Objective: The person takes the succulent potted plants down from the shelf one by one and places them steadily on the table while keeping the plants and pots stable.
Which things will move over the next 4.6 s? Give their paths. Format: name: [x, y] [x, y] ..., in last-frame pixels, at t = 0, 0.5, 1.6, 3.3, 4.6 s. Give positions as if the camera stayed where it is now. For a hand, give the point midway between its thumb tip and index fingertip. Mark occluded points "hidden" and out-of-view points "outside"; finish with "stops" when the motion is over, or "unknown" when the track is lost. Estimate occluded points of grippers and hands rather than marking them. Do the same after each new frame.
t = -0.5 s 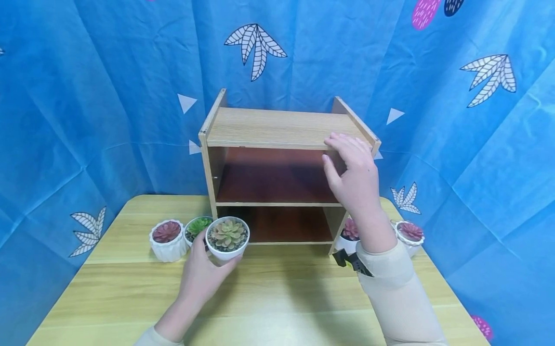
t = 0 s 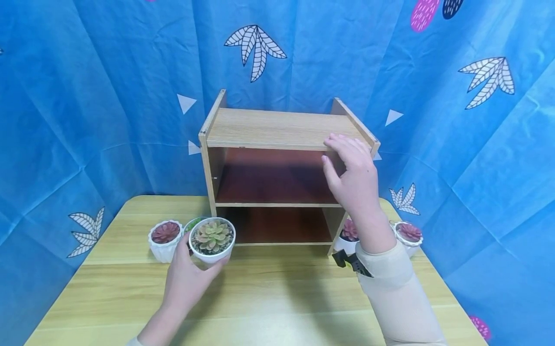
pale green succulent in white pot: [212, 241] [194, 238] [149, 227] [117, 233] [125, 242]
left hand: [205, 245] [187, 241] [144, 231] [113, 235] [115, 245]

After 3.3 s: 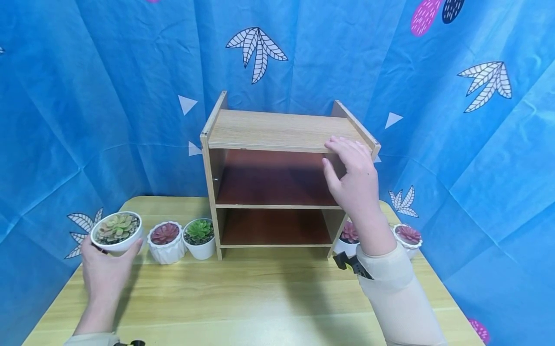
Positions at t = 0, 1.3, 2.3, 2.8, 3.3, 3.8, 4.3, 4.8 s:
pale green succulent in white pot: [118, 234] [126, 243] stops
left hand: [112, 236] [114, 246] [112, 246] [111, 240] [118, 226] [140, 213] [168, 207] [197, 204]

